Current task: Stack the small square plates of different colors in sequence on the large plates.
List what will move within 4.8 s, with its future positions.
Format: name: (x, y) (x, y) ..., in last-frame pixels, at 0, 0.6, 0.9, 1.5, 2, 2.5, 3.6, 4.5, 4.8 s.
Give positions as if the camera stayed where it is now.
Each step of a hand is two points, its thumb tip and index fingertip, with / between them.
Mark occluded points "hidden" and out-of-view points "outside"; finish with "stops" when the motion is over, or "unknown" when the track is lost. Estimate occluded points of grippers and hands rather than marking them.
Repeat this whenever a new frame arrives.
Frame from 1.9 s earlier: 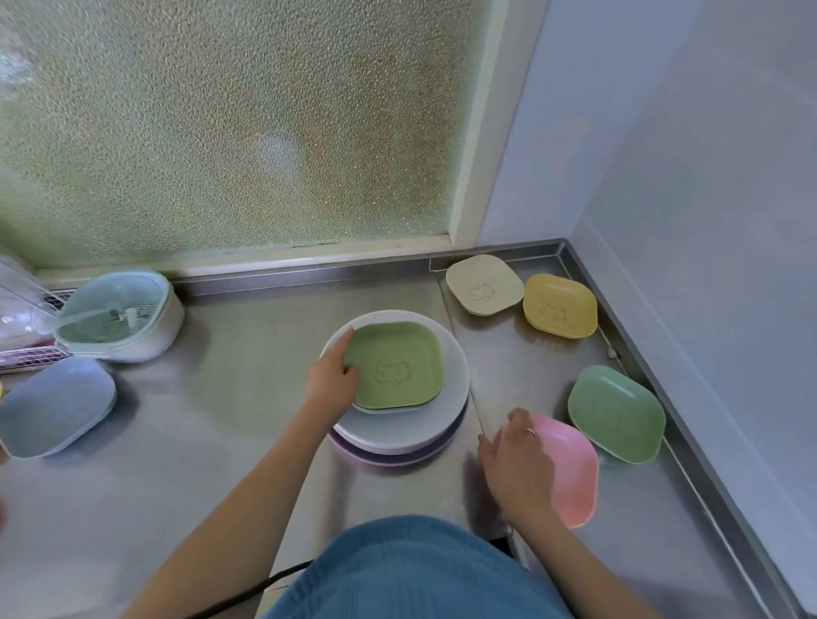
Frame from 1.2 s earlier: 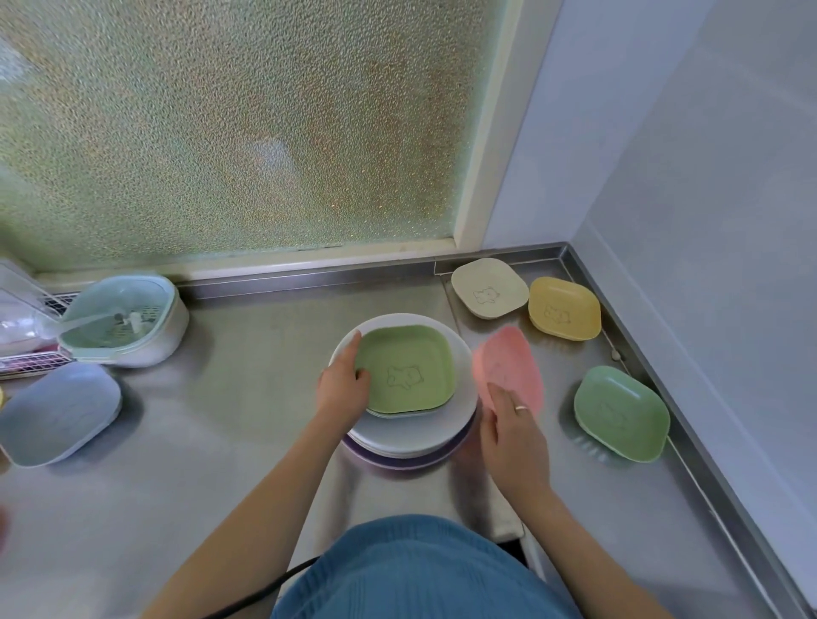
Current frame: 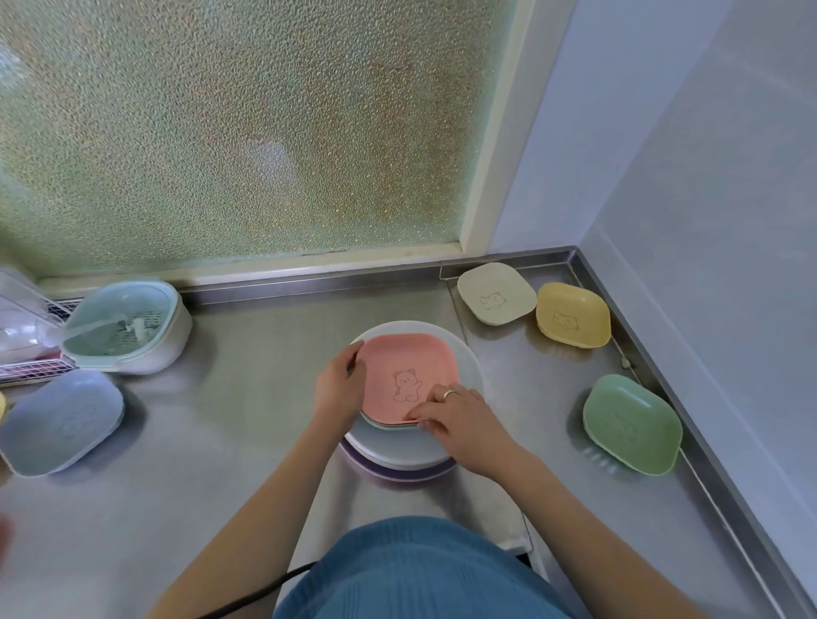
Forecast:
stack of large round plates: (408, 403) (420, 399) (468, 390) (472, 397) stops
small pink square plate: (408, 379) (417, 373) (474, 364) (481, 372) (481, 372) hidden hidden hidden hidden
small green square plate: (632, 425) (632, 425) (632, 425) (622, 403) (486, 339) (480, 367) (456, 395) (456, 395) hidden
small yellow square plate: (573, 315) (573, 315) (573, 315) (573, 315) (573, 315) (573, 315) (572, 315) (483, 346) (470, 366)
left hand: (361, 359)/(369, 341) (354, 353)/(365, 376) (412, 351)/(409, 362) (410, 365)/(412, 367) (418, 321)/(421, 320) (443, 337)/(429, 316) (430, 310)/(433, 303) (435, 309)/(438, 306) (429, 335)/(433, 316)
right hand: (422, 412)/(404, 408) (473, 401)/(474, 391) (529, 387)/(530, 383) (595, 412)/(591, 410) (533, 382)/(513, 376) (543, 377)/(527, 351) (558, 341)/(552, 318) (483, 394)/(468, 372) (492, 369)/(497, 328)

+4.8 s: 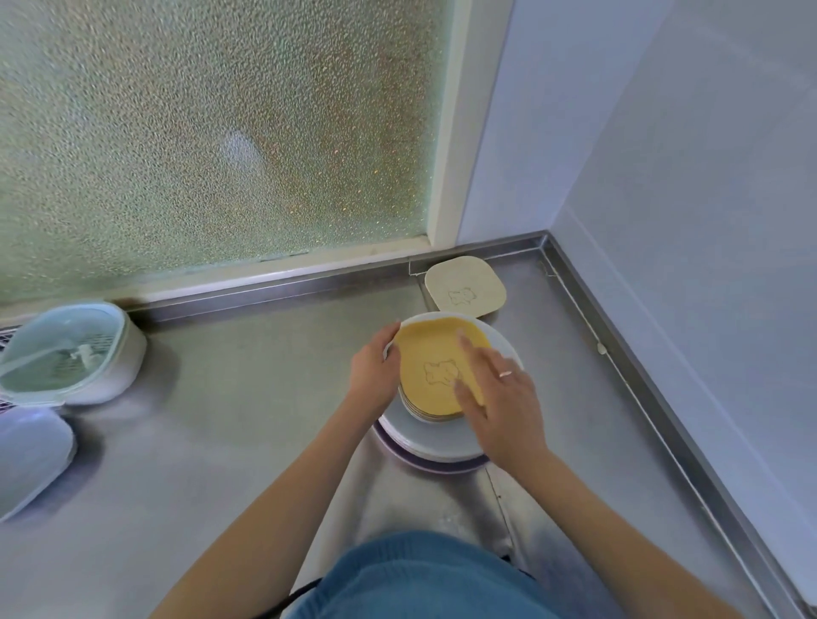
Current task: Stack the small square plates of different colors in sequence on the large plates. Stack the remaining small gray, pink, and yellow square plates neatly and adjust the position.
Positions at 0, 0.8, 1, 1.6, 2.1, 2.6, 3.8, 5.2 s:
stack of large round plates: (448, 396) (448, 396) (448, 396) (448, 396) (448, 396) (448, 396) (449, 392) (128, 498)
small yellow square plate: (443, 366) (446, 393) (446, 393) (446, 393) (446, 393) (446, 393) hidden hidden
small cream square plate: (465, 287) (465, 287) (465, 284) (486, 247) (445, 350) (447, 363) (446, 365) (68, 546)
small gray square plate: (23, 459) (23, 459) (23, 459) (23, 459) (23, 459) (23, 459) (23, 459) outside
left hand: (395, 342)/(399, 321) (366, 350)/(376, 328) (374, 353)/(381, 334) (373, 353)/(381, 330) (393, 339)/(399, 324) (405, 378)/(396, 327) (387, 399)/(364, 361) outside
right hand: (458, 377)/(462, 331) (494, 305)/(494, 298) (481, 311)/(474, 319) (514, 277)/(518, 265) (493, 336)/(489, 312) (491, 344)/(482, 317) (508, 359)/(501, 358) (193, 449)/(211, 430)

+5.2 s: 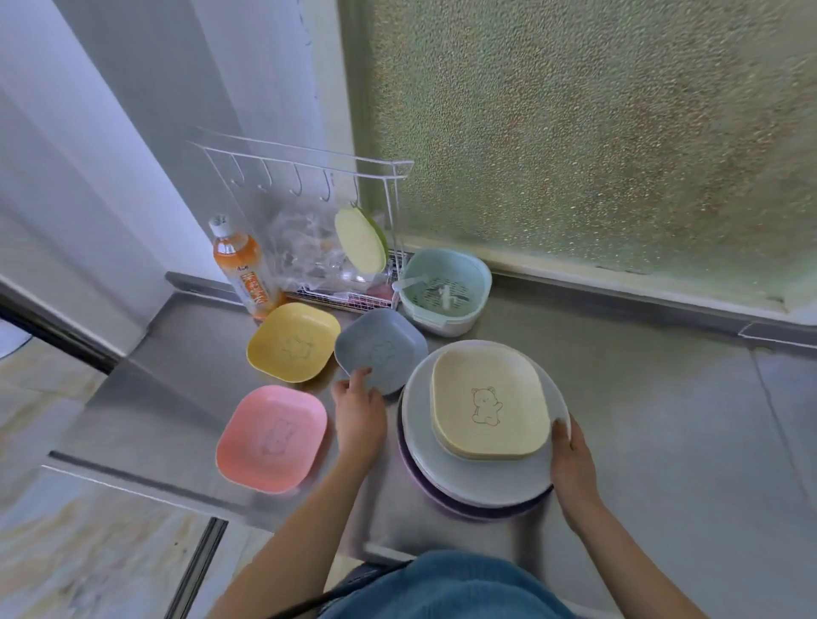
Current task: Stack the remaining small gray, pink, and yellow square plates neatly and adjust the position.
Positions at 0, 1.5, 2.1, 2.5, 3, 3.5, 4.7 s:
small gray square plate: (380, 350) (492, 392) (483, 397) (483, 397) (483, 397) hidden hidden
small pink square plate: (272, 439) (272, 439) (272, 439) (267, 440) (364, 368) (493, 394) (488, 396)
left hand: (372, 386)/(367, 369) (452, 386)/(463, 332) (443, 362)/(448, 339) (326, 420)/(308, 410) (413, 385)/(418, 367) (514, 441)/(529, 431) (332, 371)/(326, 354)
right hand: (561, 418)/(557, 405) (560, 367)/(562, 341) (537, 394)/(508, 342) (532, 390)/(510, 341) (518, 374)/(510, 339) (546, 366)/(542, 335) (540, 374)/(542, 353)

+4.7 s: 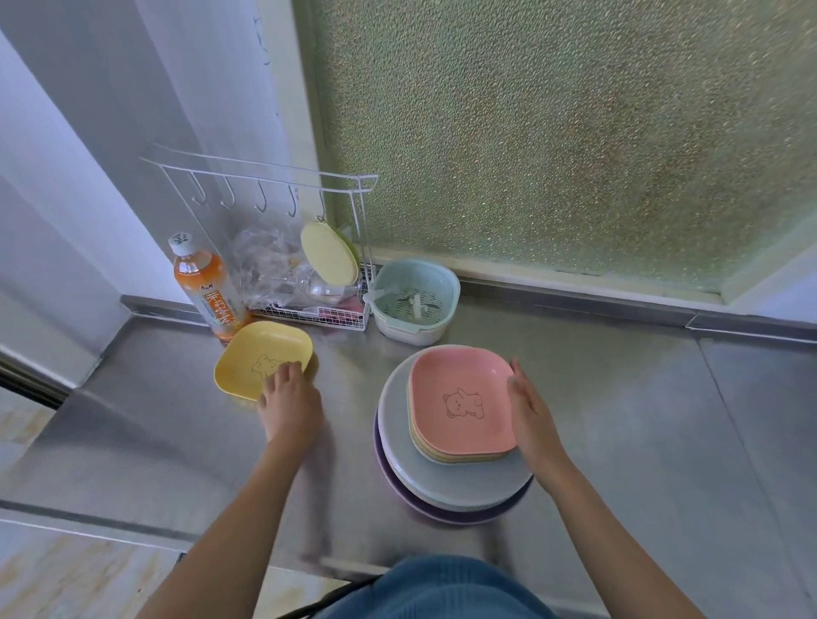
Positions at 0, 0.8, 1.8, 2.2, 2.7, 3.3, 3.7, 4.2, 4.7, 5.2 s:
stack of large round plates: (454, 435) (454, 435) (454, 435) (454, 435) (454, 435) (494, 428) (526, 369) (527, 337) (528, 336) (534, 331)
small yellow square plate: (263, 361) (349, 320) (462, 399) (463, 397) (465, 396) (502, 397) (531, 342) (532, 312) (532, 312) (541, 304)
left hand: (306, 387)/(298, 371) (342, 379)/(353, 366) (449, 453)/(449, 452) (447, 411)/(449, 380) (381, 395)/(373, 369) (423, 402)/(411, 383) (464, 337)/(454, 330) (459, 319)/(462, 320) (466, 339)/(464, 326) (510, 332)/(482, 307)
right hand: (512, 375)/(512, 355) (517, 367)/(514, 353) (516, 378)/(502, 351) (514, 382)/(503, 352) (554, 398)/(551, 379) (563, 436)/(563, 419) (584, 380)/(588, 367) (585, 343)/(587, 333) (589, 352)/(583, 337) (607, 309)/(606, 299)

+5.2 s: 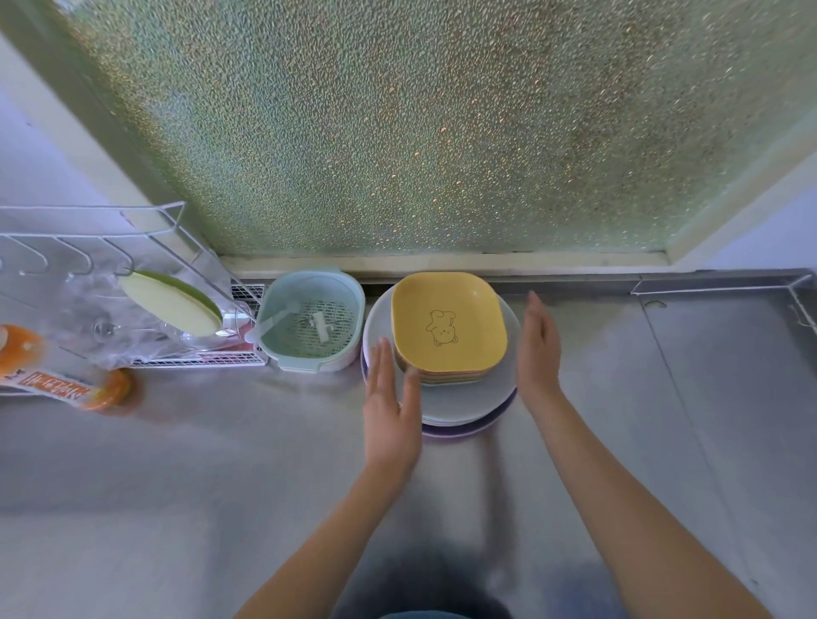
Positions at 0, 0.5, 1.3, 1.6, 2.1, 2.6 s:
left hand: (413, 366)/(381, 335) (390, 316)/(364, 290) (396, 337)/(375, 313) (401, 305)/(389, 285) (394, 296)/(408, 281) (395, 295)/(408, 282)
right hand: (530, 311)/(532, 293) (533, 323)/(512, 330) (497, 309)/(479, 315) (506, 330)/(496, 309) (495, 287)/(476, 274) (499, 290)/(478, 279)

